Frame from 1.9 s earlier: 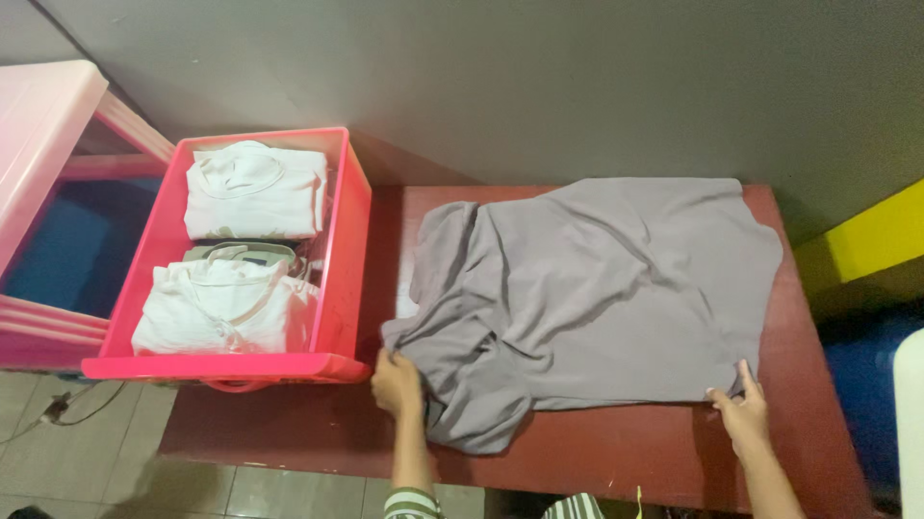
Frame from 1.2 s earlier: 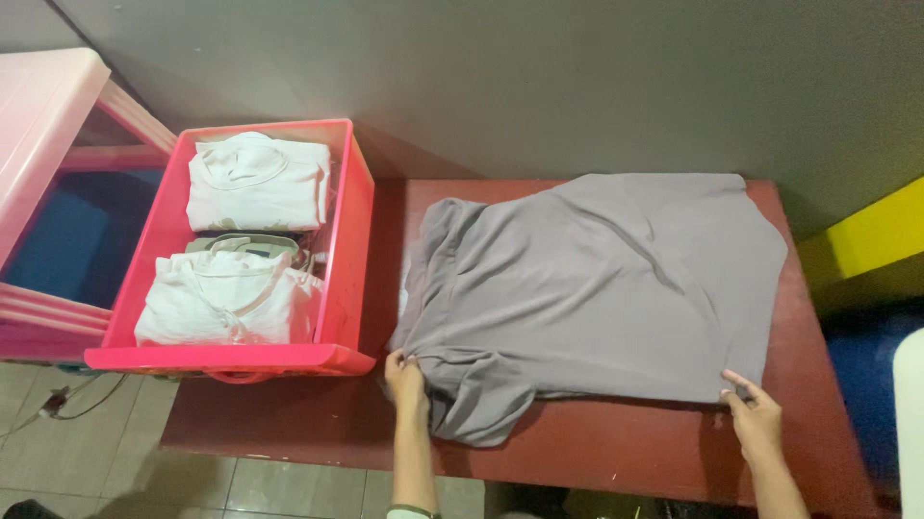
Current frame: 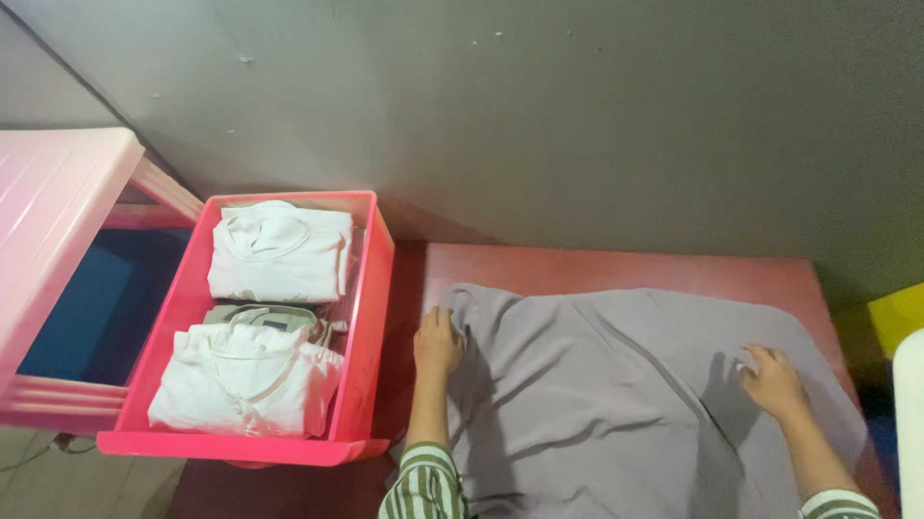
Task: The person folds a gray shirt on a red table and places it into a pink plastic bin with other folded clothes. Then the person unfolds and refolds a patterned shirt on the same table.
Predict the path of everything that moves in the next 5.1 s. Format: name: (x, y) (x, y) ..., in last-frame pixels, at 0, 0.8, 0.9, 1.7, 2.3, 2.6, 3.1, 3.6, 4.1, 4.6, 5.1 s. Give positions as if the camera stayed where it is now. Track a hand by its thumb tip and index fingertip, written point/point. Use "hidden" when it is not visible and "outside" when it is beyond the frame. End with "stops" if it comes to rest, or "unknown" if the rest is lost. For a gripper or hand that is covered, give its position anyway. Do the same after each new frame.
gray long-sleeved shirt: (628, 404) (626, 398) (629, 400) (626, 449) (621, 452) (624, 455) (622, 450) (622, 427) (612, 391) (611, 395) (606, 396)
left hand: (457, 334)/(447, 310) (472, 335)/(469, 326) (473, 328)/(463, 320) (482, 382)/(470, 377) (473, 358)/(469, 359) (440, 317)/(444, 318) (466, 376)/(440, 352) (444, 295)/(450, 296) (475, 295)/(437, 258) (463, 335)/(453, 329) (506, 375)/(492, 342)
right hand: (737, 364)/(740, 337) (734, 344)/(740, 332) (756, 345)/(766, 339) (769, 429)/(789, 441) (779, 436)/(779, 432) (804, 441)/(792, 428) (755, 442)/(759, 416) (799, 376)/(793, 362) (762, 327)/(798, 290) (708, 370)/(715, 341) (681, 397)/(697, 371)

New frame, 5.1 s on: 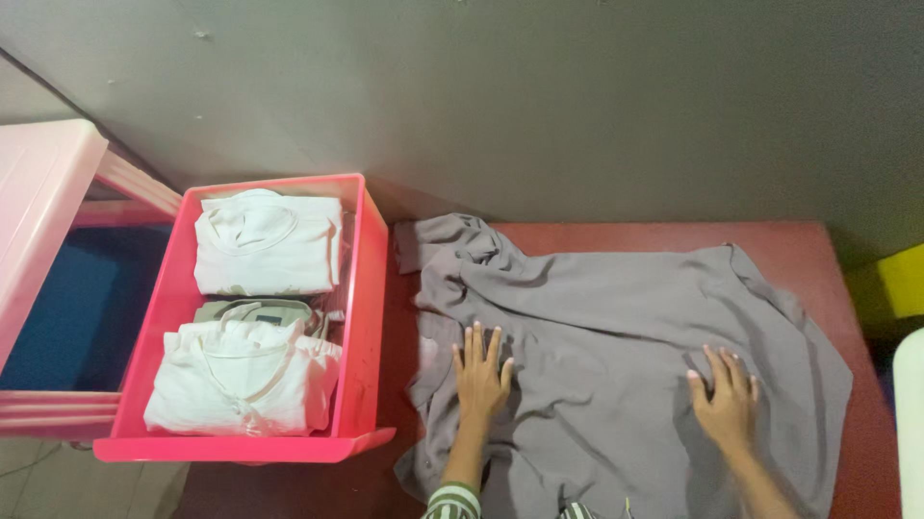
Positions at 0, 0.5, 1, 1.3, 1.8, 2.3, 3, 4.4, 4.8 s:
gray long-sleeved shirt: (614, 378) (615, 396) (624, 391) (625, 383) (625, 388) (626, 386) (623, 391) (624, 404) (626, 399)
left hand: (509, 360)/(494, 326) (498, 424)/(476, 388) (496, 460)/(464, 424) (438, 456)/(410, 462) (455, 467)/(446, 462) (445, 471)/(460, 471) (498, 464)/(469, 466) (479, 472)/(444, 472) (428, 482)/(421, 475)
right hand: (692, 375)/(708, 347) (692, 427)/(708, 391) (724, 477)/(740, 441) (796, 505)/(839, 516) outside/(767, 505) (810, 497)/(808, 507) outside outside outside

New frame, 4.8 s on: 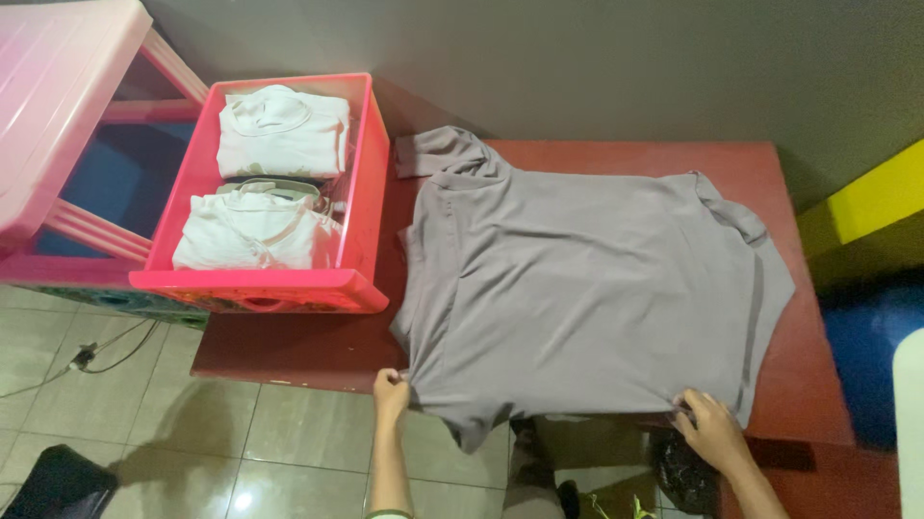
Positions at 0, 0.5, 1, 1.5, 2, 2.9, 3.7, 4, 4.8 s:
gray long-sleeved shirt: (585, 291) (579, 292) (580, 277) (579, 260) (574, 258) (576, 261) (571, 249) (582, 260) (575, 265)
left hand: (411, 364)/(405, 363) (408, 361)/(401, 368) (404, 302)/(412, 281) (431, 257)/(423, 227) (420, 277)/(406, 278) (492, 338)/(471, 363) (468, 200)/(478, 192) (445, 257)/(419, 234) (404, 291)/(397, 291)
right hand: (675, 415)/(678, 403) (705, 399)/(694, 392) (715, 329)/(717, 316) (693, 279)/(705, 261) (714, 320)/(732, 322) (714, 315)/(740, 304) (707, 318)/(726, 299) (694, 307)/(709, 291) (710, 283)/(722, 288)

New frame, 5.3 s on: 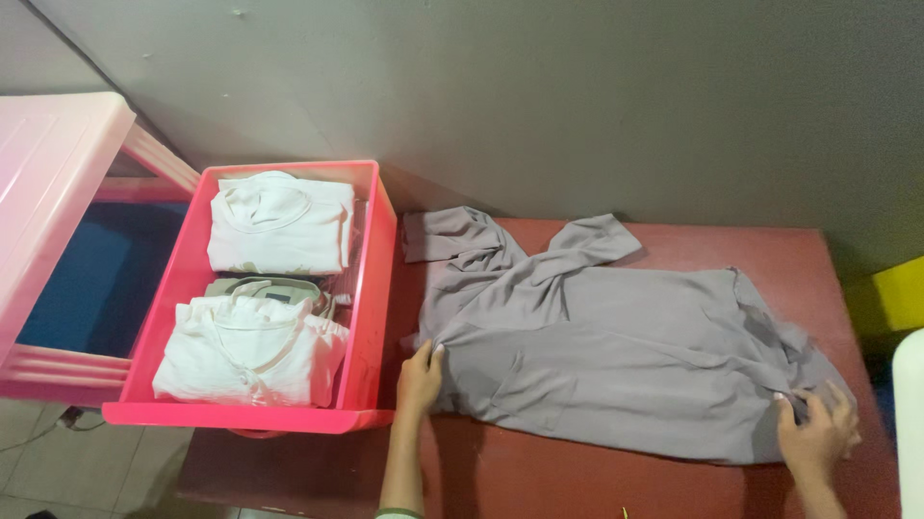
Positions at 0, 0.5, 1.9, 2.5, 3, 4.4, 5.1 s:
gray long-sleeved shirt: (614, 359) (616, 363) (626, 371) (626, 369) (624, 374) (624, 380) (627, 383)
left hand: (441, 346)/(434, 340) (448, 377)/(432, 369) (428, 410)/(425, 399) (491, 349)/(474, 333) (537, 365)/(549, 352) (497, 398)/(498, 387) (466, 424)/(472, 410)
right hand: (773, 391)/(792, 389) (752, 419)/(792, 405) (802, 408)/(815, 384) (735, 369)/(741, 346) (588, 350)/(574, 312) (667, 335)/(678, 326) (736, 400)/(749, 415)

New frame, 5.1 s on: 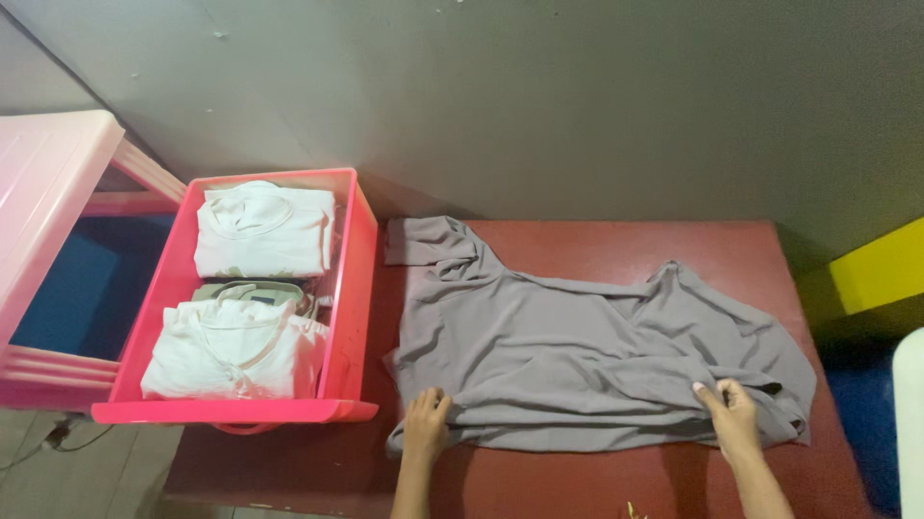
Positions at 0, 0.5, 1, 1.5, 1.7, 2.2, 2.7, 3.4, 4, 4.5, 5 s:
gray long-sleeved shirt: (595, 366) (594, 363) (608, 367) (611, 371) (616, 375) (608, 375) (610, 375) (616, 394) (615, 402) stops
left hand: (444, 412)/(449, 398) (448, 414)/(439, 414) (478, 391)/(463, 352) (471, 384)/(448, 357) (459, 335)/(441, 313) (462, 310)/(434, 296) (452, 300)/(440, 302) (425, 349)/(425, 348) (441, 390)/(428, 368) (444, 372)/(435, 348) (459, 341)/(428, 338)
right hand: (696, 378)/(708, 391) (699, 402)/(711, 386) (726, 388)/(744, 363) (742, 388)/(762, 370) (722, 336)/(737, 312) (706, 318)/(713, 285) (720, 312)/(731, 310) (776, 373)/(771, 364) (744, 424)/(750, 405) (701, 386)/(698, 373) (651, 360)/(651, 354)

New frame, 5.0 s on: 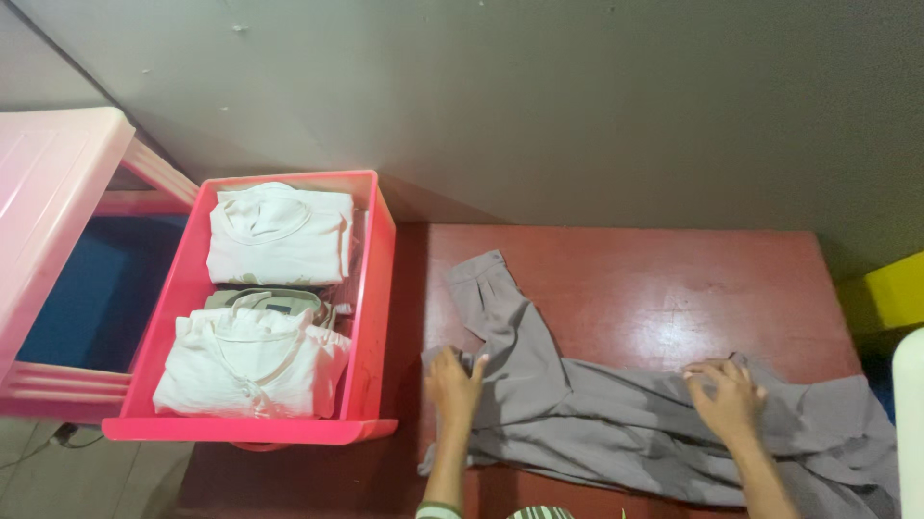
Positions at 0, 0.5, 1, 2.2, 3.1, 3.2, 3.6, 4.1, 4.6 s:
gray long-sleeved shirt: (650, 430) (646, 432) (653, 434) (644, 429) (646, 426) (646, 428) (660, 432) (645, 429) (580, 410)
left hand: (488, 357)/(455, 352) (556, 376)/(559, 370) (579, 432)/(583, 425) (479, 413)/(483, 390) (495, 379)/(487, 369) (491, 373)/(485, 366) (458, 362)/(448, 353) (522, 398)/(512, 363) (497, 397)/(489, 362)
right hand: (689, 381)/(689, 374) (644, 388)/(639, 353) (612, 425)/(584, 386) (719, 489)/(718, 465) (755, 433)/(757, 412) (735, 435)/(733, 415) (739, 415)/(741, 392) (834, 436)/(892, 454) (684, 408)/(706, 398)

